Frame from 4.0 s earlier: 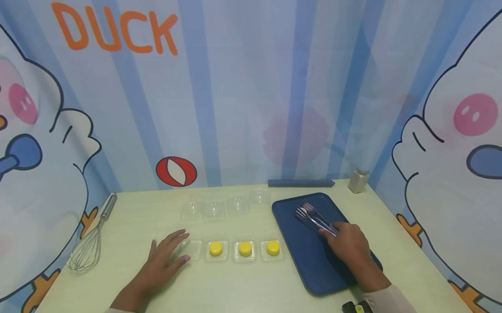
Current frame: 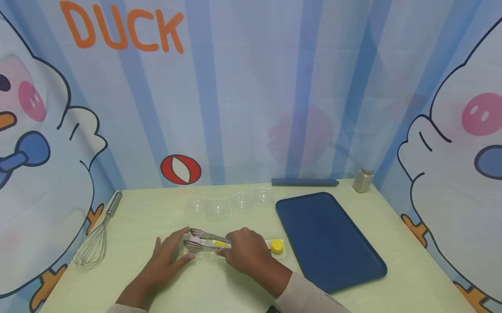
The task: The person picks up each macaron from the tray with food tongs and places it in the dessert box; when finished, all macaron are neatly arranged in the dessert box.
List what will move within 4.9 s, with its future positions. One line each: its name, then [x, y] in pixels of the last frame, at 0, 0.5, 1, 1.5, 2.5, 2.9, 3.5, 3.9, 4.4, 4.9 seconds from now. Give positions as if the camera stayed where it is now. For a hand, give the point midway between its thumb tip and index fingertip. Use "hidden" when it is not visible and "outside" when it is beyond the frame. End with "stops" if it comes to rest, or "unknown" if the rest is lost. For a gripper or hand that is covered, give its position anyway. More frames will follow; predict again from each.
metal food tongs: [224, 243] [223, 244] [223, 243] [226, 242] [277, 225] [308, 223] [330, 221] [342, 220] [359, 223] [365, 225]
right hand: [224, 240] [224, 242] [223, 242] [226, 241] [273, 222] [300, 220] [321, 218] [332, 217] [347, 218] [353, 221]

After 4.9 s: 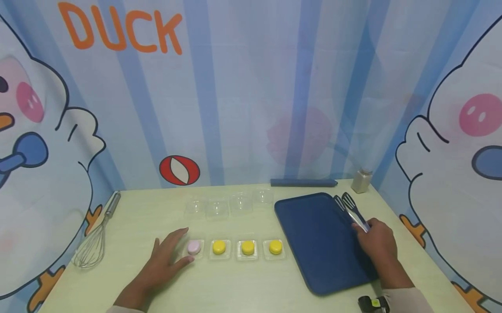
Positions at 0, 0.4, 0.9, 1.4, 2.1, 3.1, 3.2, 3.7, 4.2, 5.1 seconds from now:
metal food tongs: [363, 225] [370, 226] [373, 227] [373, 228] [374, 232] stops
right hand: [352, 221] [361, 223] [362, 226] [362, 226] [344, 209] [289, 195] [285, 195] [278, 193] [274, 193] [269, 192]

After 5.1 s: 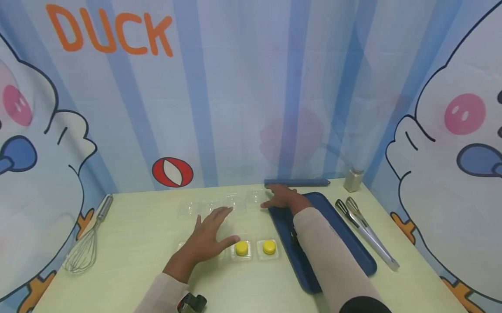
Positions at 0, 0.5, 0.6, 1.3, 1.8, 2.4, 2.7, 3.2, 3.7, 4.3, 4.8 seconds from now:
clear plastic dome lid: [256, 198] [256, 198] [256, 198] [256, 198] [258, 198] [260, 196] [262, 198] [261, 207] [264, 215] [264, 221] [264, 221]
right hand: [263, 192] [260, 192] [260, 192] [258, 193] [258, 193] [261, 192] [263, 194] [262, 201] [264, 210] [266, 216] [268, 214]

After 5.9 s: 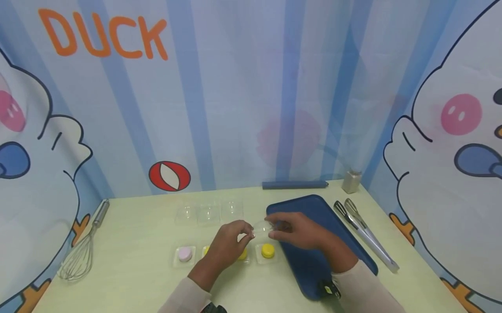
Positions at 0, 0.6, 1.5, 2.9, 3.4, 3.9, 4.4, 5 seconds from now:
clear plastic dome lid: [263, 230] [266, 239] [267, 247] stops
left hand: [253, 229] [257, 234] [261, 240] [261, 242] [260, 244] [260, 241] [258, 240] [249, 231]
right hand: [266, 222] [270, 233] [270, 239] [271, 241] [272, 243] [272, 240] [271, 239] [267, 235]

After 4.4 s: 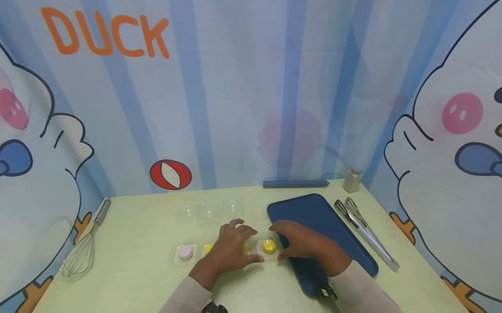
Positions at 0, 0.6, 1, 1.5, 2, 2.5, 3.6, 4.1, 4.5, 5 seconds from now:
left hand: [259, 238] [250, 230] [245, 231] [240, 229] [236, 226] [236, 227] [233, 219] stops
right hand: [272, 237] [268, 233] [264, 230] [257, 219] [250, 212] [249, 209] [244, 206] stops

